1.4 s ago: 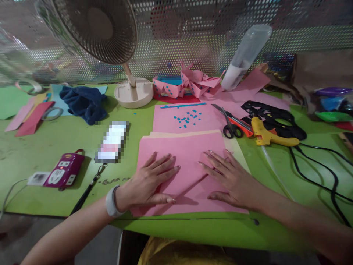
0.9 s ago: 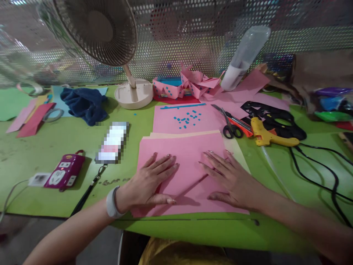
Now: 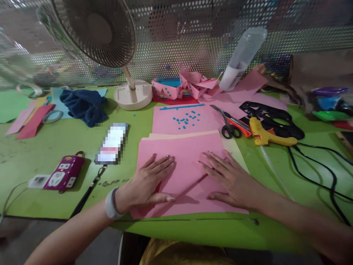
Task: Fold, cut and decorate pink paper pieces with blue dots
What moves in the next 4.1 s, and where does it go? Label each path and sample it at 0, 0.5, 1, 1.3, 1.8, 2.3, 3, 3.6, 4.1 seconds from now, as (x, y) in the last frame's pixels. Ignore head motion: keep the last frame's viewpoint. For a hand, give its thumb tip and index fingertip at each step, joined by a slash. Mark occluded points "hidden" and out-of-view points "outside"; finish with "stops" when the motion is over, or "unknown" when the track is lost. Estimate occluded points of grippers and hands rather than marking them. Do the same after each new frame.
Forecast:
right hand: (206, 197)/(199, 164) (209, 196)/(202, 160) (225, 183)/(218, 151) (250, 162)/(233, 146) (246, 177)/(235, 148) (204, 205)/(198, 162) (181, 258)/(178, 188) outside/(141, 252) (202, 162)/(203, 146)

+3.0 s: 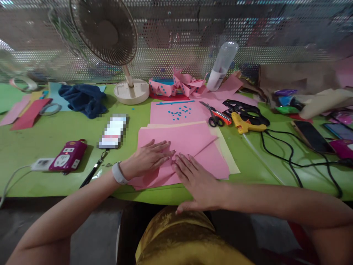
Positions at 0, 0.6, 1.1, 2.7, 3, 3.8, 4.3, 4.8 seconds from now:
folded pink paper sheet: (173, 149) (173, 149) (173, 148) (179, 169) (173, 167) (177, 153) (176, 153) (177, 146)
left hand: (167, 160)/(174, 154) (166, 160)/(175, 153) (170, 166)/(177, 153) (171, 142)/(164, 146) (173, 151)/(164, 153) (166, 162)/(176, 146) (162, 155)/(174, 148) (159, 149)/(168, 146)
right hand: (177, 214)/(173, 164) (170, 256)/(145, 208) (193, 145)/(194, 132) (203, 141)/(194, 128) (202, 155)/(189, 157) (213, 156)/(194, 150) (211, 162)/(193, 152) (205, 157)/(195, 152)

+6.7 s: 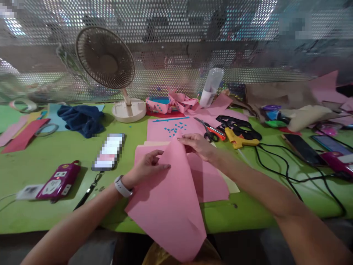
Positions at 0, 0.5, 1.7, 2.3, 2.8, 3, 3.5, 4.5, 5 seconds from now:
folded pink paper sheet: (171, 200) (174, 199) (180, 186) (180, 184) (181, 184) (180, 184) stops
left hand: (172, 166)/(167, 157) (172, 166)/(161, 172) (172, 174)/(168, 167) (173, 174)/(169, 167) (172, 173)/(170, 168) (172, 173)/(170, 168) (172, 175)/(164, 173) (172, 176)/(168, 168) (173, 176)/(171, 172)
right hand: (176, 140)/(180, 144) (177, 141)/(183, 146) (184, 133)/(194, 137) (186, 132)/(194, 135) (185, 131)/(195, 135) (185, 131)/(197, 136) (190, 127)/(194, 133) stops

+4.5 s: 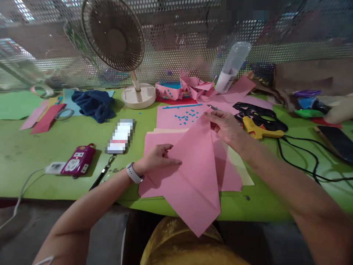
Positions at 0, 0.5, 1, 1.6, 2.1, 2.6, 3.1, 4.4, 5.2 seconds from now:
folded pink paper sheet: (190, 173) (190, 174) (190, 176) (189, 176) (189, 177) (180, 176) (176, 175) (175, 177) (176, 180)
left hand: (182, 163)/(177, 156) (183, 163)/(180, 159) (183, 163)/(174, 161) (183, 163)/(172, 163) (182, 163)/(171, 162) (175, 161)/(163, 159) (171, 160)/(170, 146) (193, 147)/(199, 140) (197, 147)/(201, 137)
right hand: (204, 115)/(208, 118) (205, 115)/(208, 118) (205, 114)/(209, 118) (206, 112)/(209, 116) (207, 111)/(209, 117) (199, 119)/(203, 123) (197, 123)/(201, 127) (203, 124)/(202, 123) (199, 153)/(196, 138)

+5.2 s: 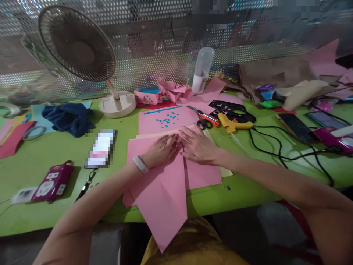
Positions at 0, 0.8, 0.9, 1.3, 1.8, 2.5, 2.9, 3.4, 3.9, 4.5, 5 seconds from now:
folded pink paper sheet: (162, 184) (162, 178) (162, 181) (162, 180) (169, 170) (160, 188) (146, 145) (148, 157) (171, 168) (227, 141) (165, 167)
left hand: (179, 148)/(181, 139) (178, 148)/(180, 137) (178, 148)/(180, 137) (169, 144)/(168, 139) (147, 157)/(154, 146) unknown
right hand: (181, 154)/(177, 140) (203, 246)/(178, 215) (206, 252)/(180, 229) (194, 204)/(184, 206) (210, 167)/(200, 170) (207, 195)/(192, 198) (166, 205)/(155, 187) (186, 169)/(178, 171) (199, 156)/(190, 161) (242, 97)/(219, 110) (198, 121)/(176, 109)

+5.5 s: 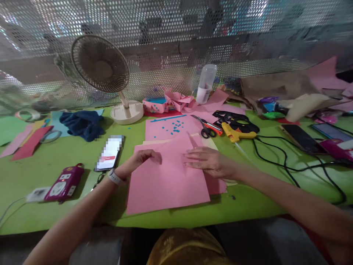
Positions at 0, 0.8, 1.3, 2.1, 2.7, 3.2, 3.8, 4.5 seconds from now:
folded pink paper sheet: (170, 175) (178, 170) (174, 154) (178, 153) (176, 153) (171, 152) (175, 155) (175, 156)
left hand: (158, 165)/(158, 165) (162, 178)/(171, 163) (140, 146)/(152, 142) (182, 199)/(182, 165) (185, 201)/(183, 168) (149, 157)/(145, 156) (155, 166)/(147, 174) (155, 168)/(146, 172)
right hand: (199, 167)/(184, 167) (203, 176)/(191, 171) (191, 157)/(201, 161) (191, 150)/(200, 155) (190, 150)/(201, 155) (191, 150)/(202, 155) stops

